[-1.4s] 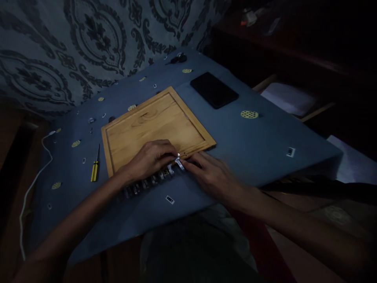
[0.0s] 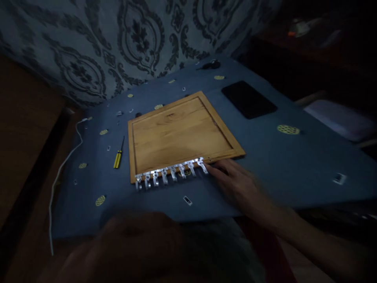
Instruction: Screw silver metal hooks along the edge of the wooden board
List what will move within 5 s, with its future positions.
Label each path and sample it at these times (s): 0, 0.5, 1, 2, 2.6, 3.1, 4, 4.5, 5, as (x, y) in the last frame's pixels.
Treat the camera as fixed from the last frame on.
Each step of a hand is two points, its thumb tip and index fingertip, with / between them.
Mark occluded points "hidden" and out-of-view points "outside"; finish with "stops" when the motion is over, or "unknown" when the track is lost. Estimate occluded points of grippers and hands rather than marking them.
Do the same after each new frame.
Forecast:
yellow and black screwdriver: (119, 155) (116, 154) (94, 144) (193, 137) (194, 137) (199, 138) (201, 139) stops

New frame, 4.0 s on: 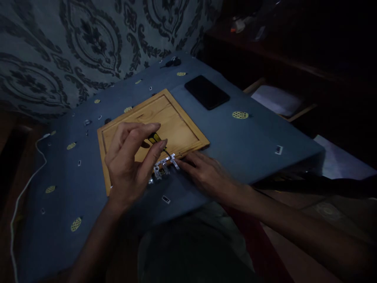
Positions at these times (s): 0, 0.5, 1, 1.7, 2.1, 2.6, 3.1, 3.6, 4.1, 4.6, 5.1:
yellow and black screwdriver: (157, 140) (157, 140) (157, 141) (157, 142) (158, 142) (158, 141) (142, 143) (139, 156) (135, 155) hidden hidden
left hand: (164, 139)/(166, 127) (164, 139)/(165, 129) (160, 138)/(165, 130) (160, 137)/(167, 133) (160, 137)/(169, 133) (161, 139)/(168, 130) (143, 142)/(149, 132) (142, 158)/(148, 152) (134, 154)/(145, 145) (152, 152)/(157, 154) (158, 164)/(158, 166)

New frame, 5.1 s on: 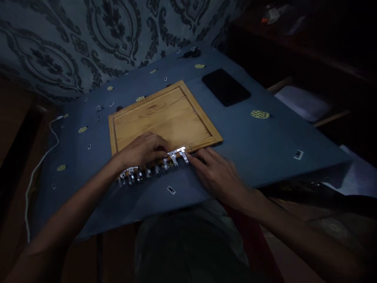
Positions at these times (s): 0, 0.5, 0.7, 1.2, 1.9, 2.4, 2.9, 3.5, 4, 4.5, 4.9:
yellow and black screwdriver: hidden hidden hidden hidden (157, 133) (179, 136) (182, 139) (178, 134) (181, 128) stops
left hand: (167, 155)/(167, 157) (165, 154)/(166, 157) (166, 155)/(166, 158) (162, 134)/(159, 141) (143, 82)/(173, 80) (174, 108)/(192, 100) (182, 110)/(198, 106) (190, 120)/(193, 110) (198, 130)/(178, 125) (186, 127)/(195, 112) (188, 125)/(195, 116)

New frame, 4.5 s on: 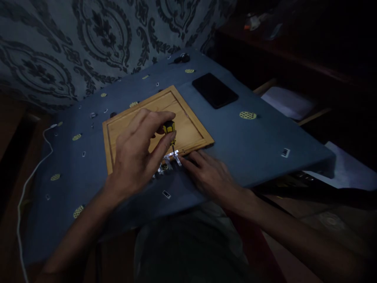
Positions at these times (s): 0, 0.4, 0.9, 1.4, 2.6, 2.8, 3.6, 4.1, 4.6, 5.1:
yellow and black screwdriver: (170, 132) (170, 133) (168, 134) (168, 134) (163, 133) stops
left hand: (173, 132)/(180, 118) (174, 130)/(180, 123) (173, 131)/(178, 123) (170, 133)/(177, 120) (169, 132)/(167, 122) (166, 132)/(170, 121) (169, 133)/(170, 121) (167, 132)/(173, 119) stops

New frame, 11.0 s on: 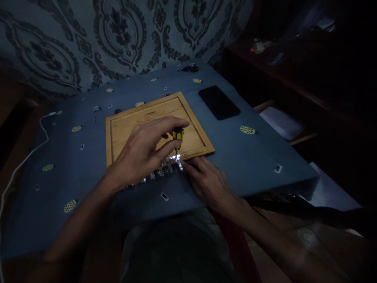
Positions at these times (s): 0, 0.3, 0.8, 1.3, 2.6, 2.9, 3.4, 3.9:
yellow and black screwdriver: (178, 138) (176, 138) (175, 137) (153, 133) (150, 139) (150, 139) (150, 139) (146, 133)
left hand: (181, 141)/(191, 124) (182, 140)/(191, 126) (179, 139)/(185, 124) (156, 130)/(139, 124) (183, 171)/(177, 156) (182, 170)/(177, 157) (183, 171)/(179, 155) (184, 171)/(176, 158)
right hand: (191, 172)/(178, 160) (191, 171)/(178, 161) (190, 172)/(178, 161) (191, 171)/(176, 160) (190, 172)/(176, 160) (190, 171)/(176, 160) (174, 138)/(163, 134) (145, 128)/(148, 132)

